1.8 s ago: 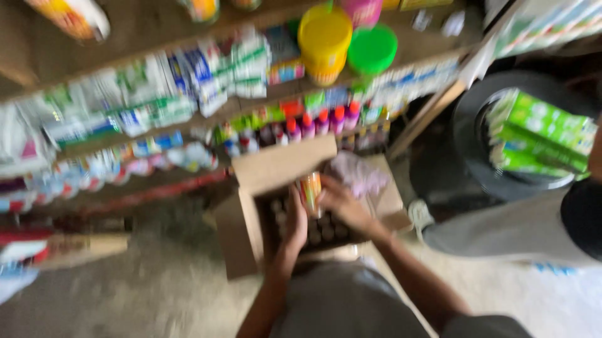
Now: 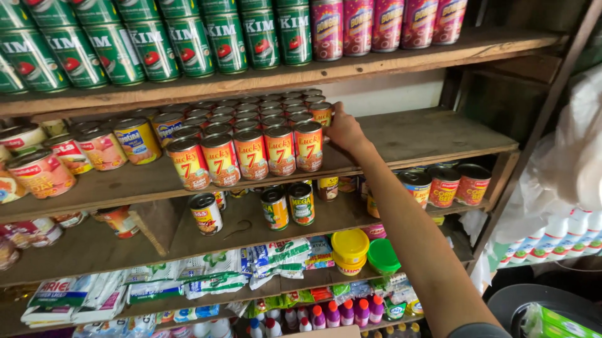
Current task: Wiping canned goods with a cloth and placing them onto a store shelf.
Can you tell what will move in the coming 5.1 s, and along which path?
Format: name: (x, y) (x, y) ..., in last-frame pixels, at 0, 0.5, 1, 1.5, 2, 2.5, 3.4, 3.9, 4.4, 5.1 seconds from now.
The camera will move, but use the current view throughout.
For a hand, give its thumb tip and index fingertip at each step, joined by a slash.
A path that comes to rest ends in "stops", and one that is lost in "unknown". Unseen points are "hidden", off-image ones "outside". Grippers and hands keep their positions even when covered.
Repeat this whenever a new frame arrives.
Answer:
orange and red Lucky 7 can: (322, 116) (322, 116) (338, 128) hidden hidden hidden hidden hidden hidden hidden
right hand: (321, 129)/(333, 112) (318, 130)/(335, 120) (362, 221)/(363, 204) outside outside outside outside outside outside outside

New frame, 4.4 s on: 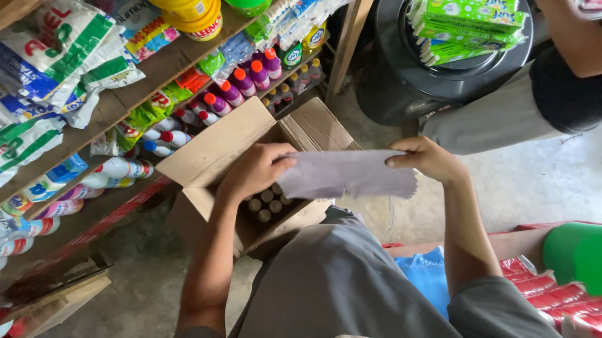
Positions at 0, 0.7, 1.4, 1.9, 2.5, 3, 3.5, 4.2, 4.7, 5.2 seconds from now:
light purple cloth: (346, 174) (329, 143) (344, 176) (327, 151) (328, 157) (320, 164) (330, 163) (343, 196) (323, 164) (331, 165)
left hand: (291, 164)/(296, 160) (295, 120)/(288, 110) (287, 161)/(285, 157) (284, 146)/(271, 137) (287, 167)/(285, 168) (291, 178)/(297, 185) (293, 137)/(297, 120) (297, 198)/(295, 193) (298, 141)/(291, 135) (297, 152)/(296, 157)
right hand: (391, 165)/(388, 160) (358, 114)/(361, 113) (382, 173)/(382, 159) (362, 142)/(368, 139) (364, 170)/(363, 168) (346, 189)/(347, 195) (353, 138)/(356, 119) (389, 200)/(384, 192) (354, 141)/(357, 143) (371, 151)/(371, 154)

